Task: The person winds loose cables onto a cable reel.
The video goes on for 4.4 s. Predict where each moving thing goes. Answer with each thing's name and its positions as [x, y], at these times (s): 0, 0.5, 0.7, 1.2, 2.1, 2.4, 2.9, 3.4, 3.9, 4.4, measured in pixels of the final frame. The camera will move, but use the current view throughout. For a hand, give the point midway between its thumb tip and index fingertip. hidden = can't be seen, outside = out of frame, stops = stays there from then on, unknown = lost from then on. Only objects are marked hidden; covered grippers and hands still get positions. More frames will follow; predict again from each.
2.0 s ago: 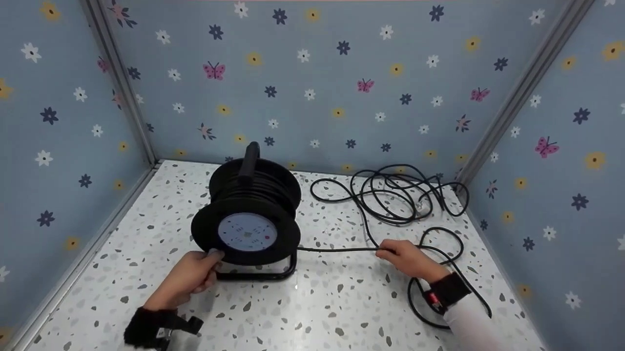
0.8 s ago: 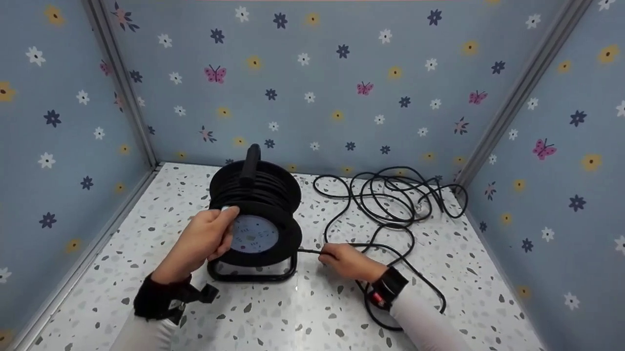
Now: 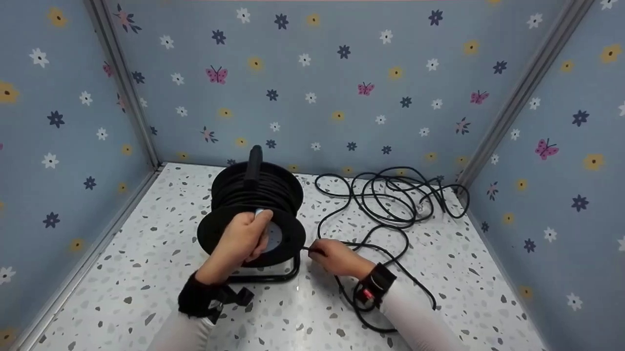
left hand: [260, 222] [261, 223] [260, 223] [262, 224] [262, 224] [262, 223] [268, 225] [270, 227] [276, 229] [294, 244]
right hand: [303, 250] [306, 245] [311, 252] [319, 224] [369, 227] [372, 204] [396, 219] [418, 217] [432, 221] [419, 227]

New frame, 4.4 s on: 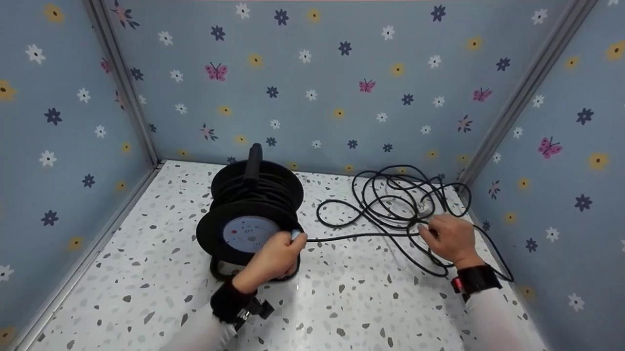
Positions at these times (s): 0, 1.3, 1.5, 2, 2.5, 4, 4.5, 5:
left hand: [294, 244] [256, 270] [249, 270] [236, 268] [226, 262] [211, 225] stops
right hand: [420, 226] [361, 240] [354, 242] [344, 245] [333, 247] [293, 244] [329, 239] [369, 229]

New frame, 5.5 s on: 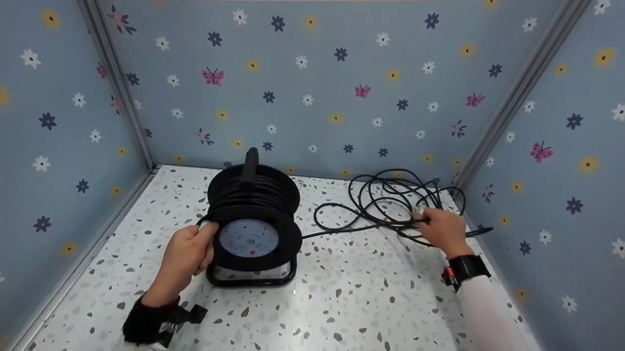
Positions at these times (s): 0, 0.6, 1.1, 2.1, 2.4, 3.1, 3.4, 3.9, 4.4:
left hand: [207, 232] [205, 233] [207, 232] [227, 225] [234, 224] [262, 225] [268, 228] [282, 233] [293, 242]
right hand: [411, 217] [421, 219] [422, 217] [414, 231] [410, 234] [398, 239] [393, 243] [385, 245] [369, 248]

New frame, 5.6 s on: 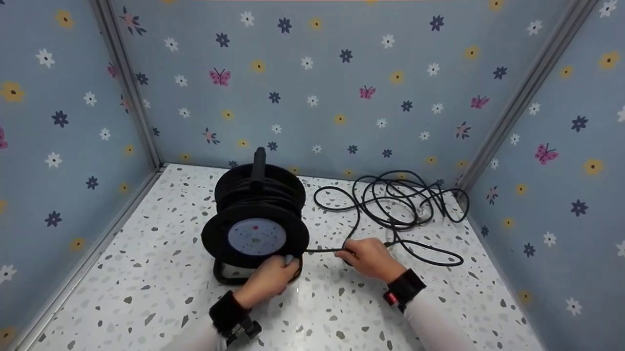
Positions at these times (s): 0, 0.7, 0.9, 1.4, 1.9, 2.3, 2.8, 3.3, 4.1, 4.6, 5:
left hand: [287, 263] [277, 268] [277, 268] [266, 270] [265, 271] [262, 272] [261, 271] [259, 272] [246, 271] [237, 271] [229, 268]
right hand: [335, 252] [336, 246] [340, 239] [397, 224] [439, 223] [431, 235] [446, 228] [448, 226] [442, 246] [437, 243] [432, 243]

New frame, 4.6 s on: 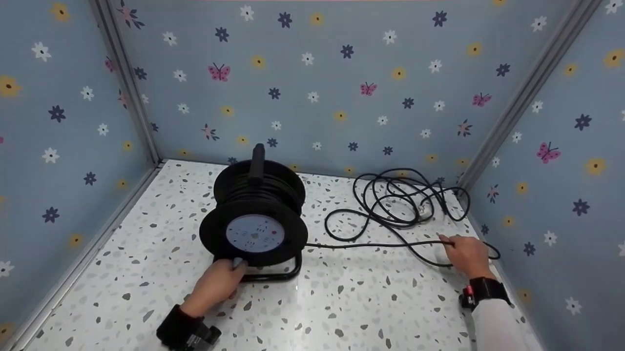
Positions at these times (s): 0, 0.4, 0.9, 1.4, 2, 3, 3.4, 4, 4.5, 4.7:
long black cable: [397, 220] [396, 220] [395, 220] [394, 219] [393, 218] [392, 215] [391, 213] [391, 211] stops
left hand: [236, 269] [228, 265] [215, 253] [210, 239] [221, 220] [259, 219] [274, 222] [289, 225] stops
right hand: [437, 241] [432, 242] [416, 242] [400, 242] [375, 242] [353, 243] [342, 244] [331, 245] [336, 234] [348, 229]

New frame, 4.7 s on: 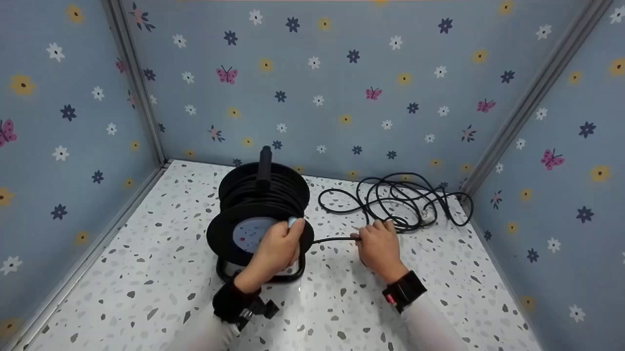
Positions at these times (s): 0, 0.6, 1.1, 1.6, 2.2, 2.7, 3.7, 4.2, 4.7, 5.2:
long black cable: [394, 212] [394, 214] [395, 215] [395, 217] [401, 226] [401, 225] [402, 222] [403, 225] [402, 222] [399, 218]
left hand: [295, 227] [297, 230] [301, 234] [301, 235] [304, 240] [304, 243] [305, 244] [305, 243] [303, 250] [280, 268]
right hand: [351, 231] [364, 231] [378, 227] [423, 216] [464, 243] [451, 248] [370, 231] [359, 244] [367, 240] [349, 242]

